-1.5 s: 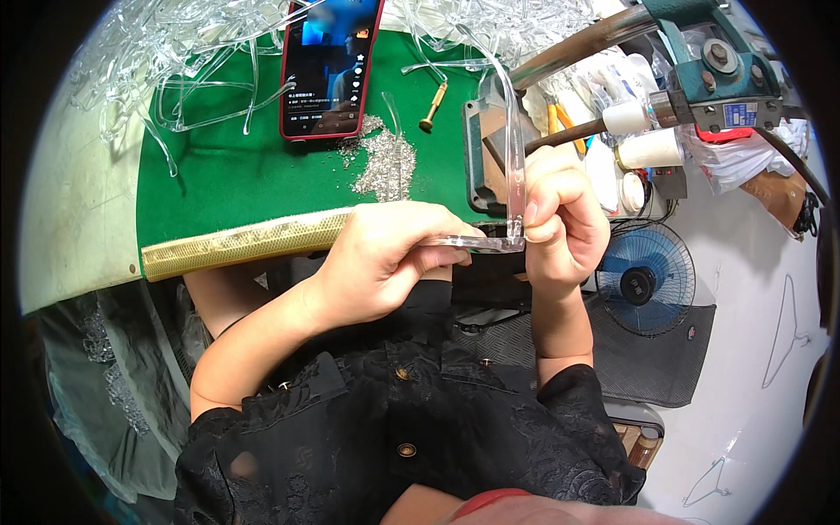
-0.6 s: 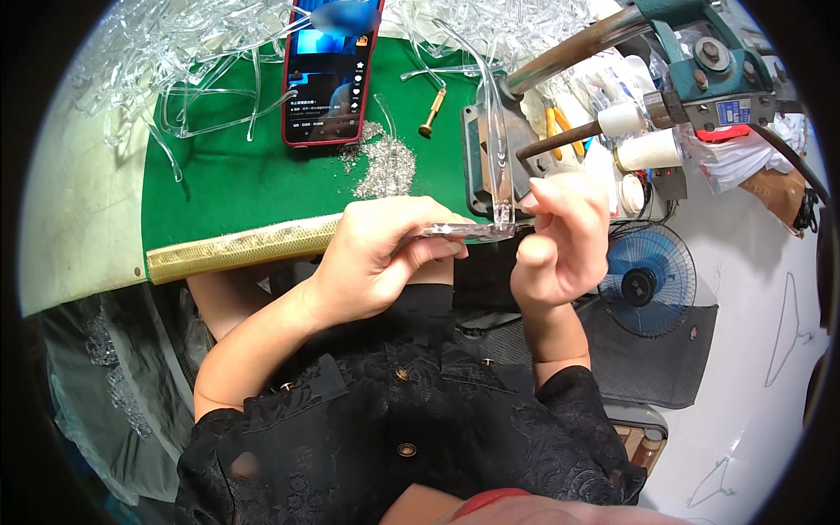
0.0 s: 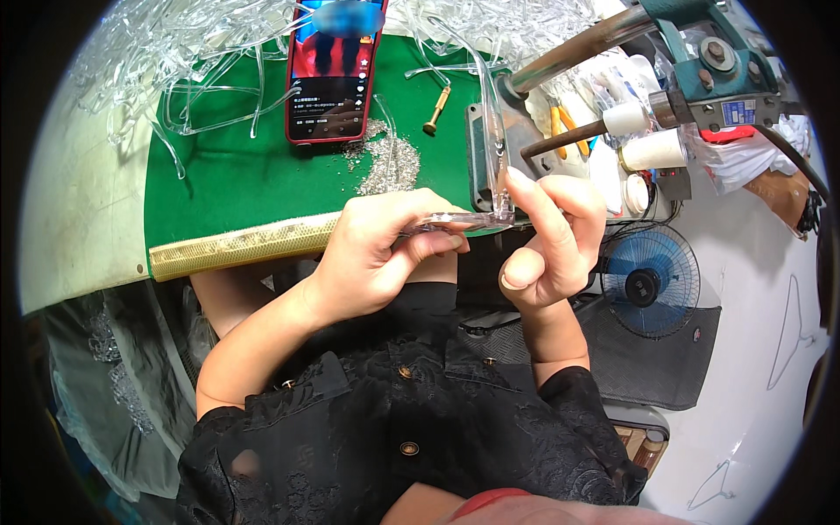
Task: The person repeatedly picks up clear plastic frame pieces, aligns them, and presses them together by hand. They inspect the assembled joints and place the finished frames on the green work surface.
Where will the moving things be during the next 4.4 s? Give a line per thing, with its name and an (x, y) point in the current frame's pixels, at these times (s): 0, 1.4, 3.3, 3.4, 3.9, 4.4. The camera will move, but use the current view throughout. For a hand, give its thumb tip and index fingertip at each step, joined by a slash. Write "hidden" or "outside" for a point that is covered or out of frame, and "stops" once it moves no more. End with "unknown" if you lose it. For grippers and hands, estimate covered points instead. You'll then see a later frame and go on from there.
clear plastic eyeglass frame: (478, 220) (489, 202) (607, 131) (602, 128) (598, 126) (279, 327)
left hand: (451, 234)/(459, 222) (464, 220)/(483, 205) (595, 152)/(597, 145) (596, 152)/(599, 144) (583, 158)/(591, 149) (216, 277)/(145, 255)
right hand: (481, 288)/(510, 174) (533, 235)/(520, 156) (751, 177)/(749, 155) (806, 201)/(804, 163) (800, 197)/(802, 174) (423, 228)/(429, 185)

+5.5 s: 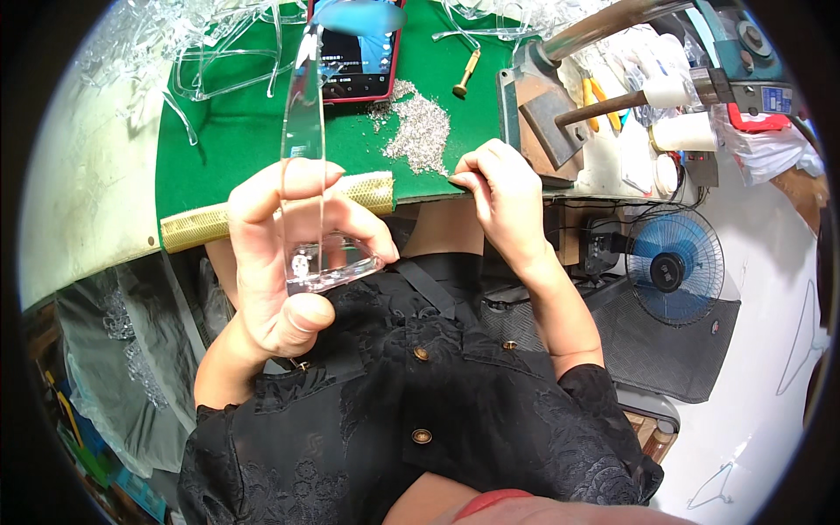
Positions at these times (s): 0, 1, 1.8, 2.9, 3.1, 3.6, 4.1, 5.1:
clear plastic eyeglass frame: (322, 269) (506, 228) (503, 217) (505, 211) (505, 211) (504, 209) (507, 208) (521, 186)
left hand: (319, 317)/(307, 148) (526, 260)/(523, 136) (528, 248)/(520, 126) (536, 233)/(513, 126) (534, 233)/(512, 126) (530, 233)/(509, 121) (541, 233)/(520, 118) (548, 214)/(523, 100)
right hand: (461, 175)/(468, 172) (496, 229)/(536, 193) (511, 201)/(534, 179) (509, 188)/(531, 170) (508, 190)/(531, 169) (511, 179)/(532, 168) (514, 176)/(539, 169) (540, 189)/(538, 159)

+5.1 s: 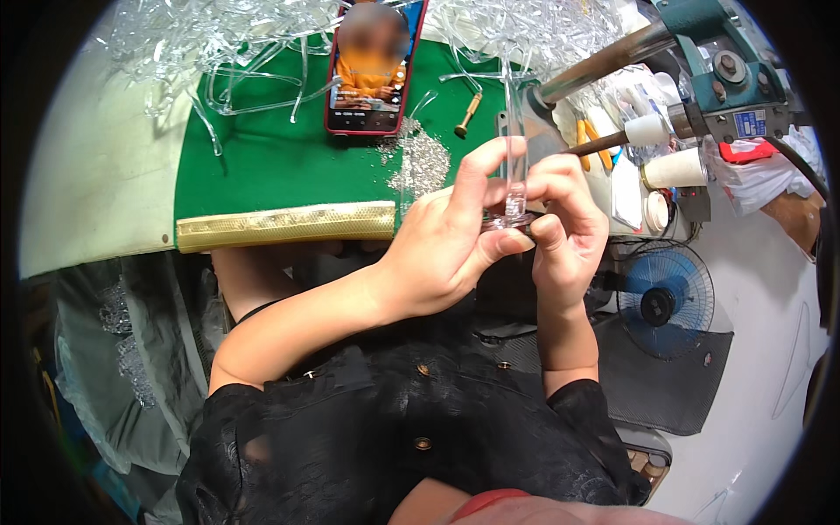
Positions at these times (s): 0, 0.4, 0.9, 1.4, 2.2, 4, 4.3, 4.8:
clear plastic eyeglass frame: (507, 218) (583, 188) (631, 159) (629, 154) (67, 245) hidden hidden hidden
clear plastic eyeglass frame: hidden hidden hidden hidden hidden (98, 154) (299, 254) (328, 261)
left hand: (530, 243)/(512, 142) (550, 205)/(549, 184) (606, 177)/(590, 169) (616, 173)/(596, 169) (63, 261)/(71, 236) unknown
right hand: (522, 220)/(523, 195) (616, 186)/(603, 172) (655, 148)/(651, 146) (805, 234)/(811, 209) (576, 212)/(592, 201) (464, 206)/(463, 197) (454, 211)/(462, 202) (468, 188)/(469, 185)

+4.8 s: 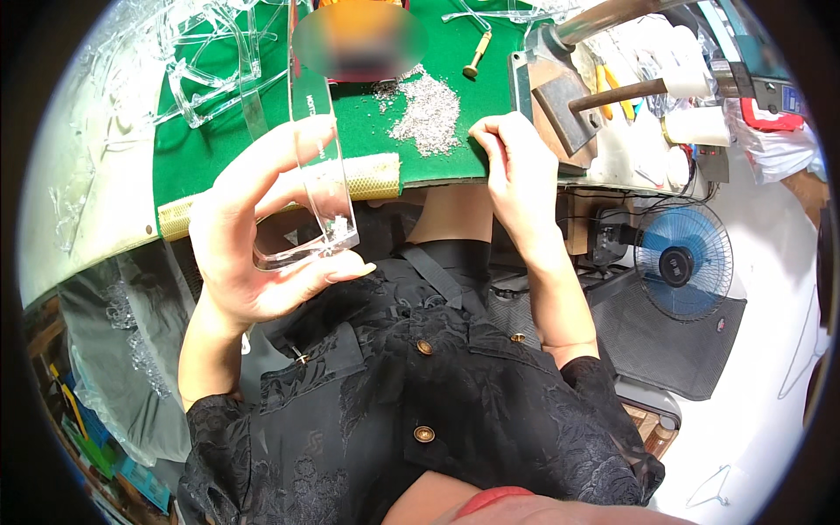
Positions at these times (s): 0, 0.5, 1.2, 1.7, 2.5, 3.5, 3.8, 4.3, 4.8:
clear plastic eyeglass frame: (319, 236) (328, 235) (330, 233) (344, 242) (503, 214) (503, 211) (503, 207) (506, 205) (519, 195)
left hand: (360, 298)/(296, 125) (371, 298)/(317, 123) (370, 284)/(311, 119) (386, 299)/(331, 120) (509, 243)/(530, 125) (511, 233)/(519, 114) (515, 240)/(517, 115) (523, 237)/(526, 114) (549, 231)/(558, 129)
right hand: (482, 136)/(483, 132) (465, 139)/(475, 135) (469, 148)/(479, 143) (467, 145)/(477, 143) (521, 210)/(543, 180) (538, 181)/(547, 172) (537, 185)/(547, 172) (540, 195)/(558, 158) (538, 213)/(542, 161)

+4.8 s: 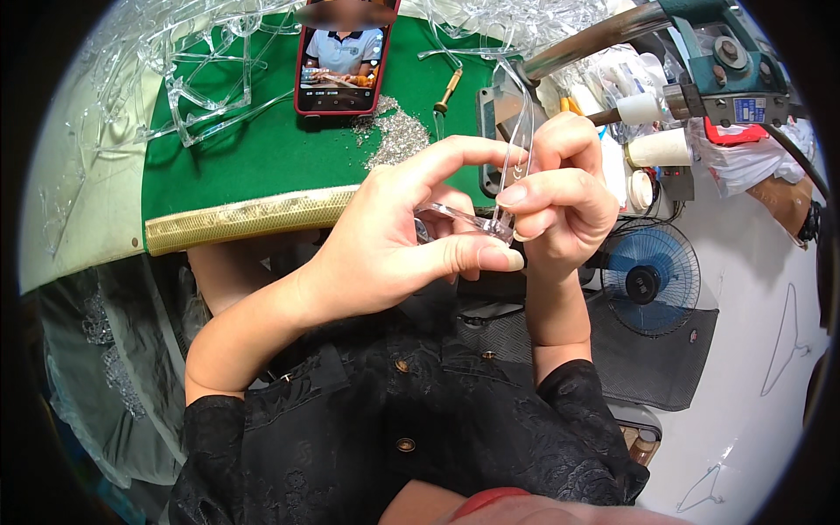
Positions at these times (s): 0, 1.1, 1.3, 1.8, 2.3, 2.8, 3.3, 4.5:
clear plastic eyeglass frame: (480, 220) (599, 148) (622, 137) (612, 121) (591, 161) (204, 340) (273, 282) (280, 242)
left hand: (508, 251)/(516, 161) (570, 168)/(588, 149) (598, 155)/(608, 143) (599, 138)/(603, 126) (579, 182)/(595, 147) (140, 278)/(61, 238) (280, 300)/(270, 134) (245, 271)/(285, 108)
right hand: (497, 236)/(501, 190) (629, 152)/(627, 134) (644, 139)/(638, 141) unknown

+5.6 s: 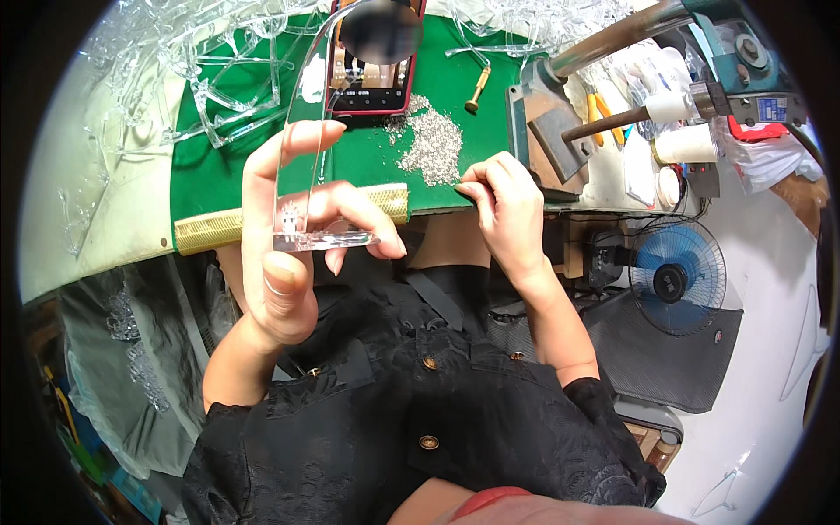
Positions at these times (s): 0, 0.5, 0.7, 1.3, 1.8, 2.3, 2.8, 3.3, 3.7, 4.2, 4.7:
clear plastic eyeglass frame: (315, 238) (369, 259) (405, 257) (504, 244) (501, 238) (502, 234) (504, 230) stops
left hand: (266, 277)/(324, 108) (354, 302)/(367, 130) (415, 300)/(407, 133) (530, 282)/(511, 156) (527, 268)/(509, 157) (531, 265)/(511, 142) (532, 260)/(512, 141) stops
right hand: (466, 184)/(475, 181) (461, 183)/(471, 179) (471, 180)/(478, 178) (508, 229)/(532, 203) (513, 220)/(536, 198) (517, 211)/(532, 194) (517, 201)/(534, 186) (516, 202)/(534, 187) (517, 199)/(535, 188) (525, 201)/(539, 188) (533, 204)/(536, 194)

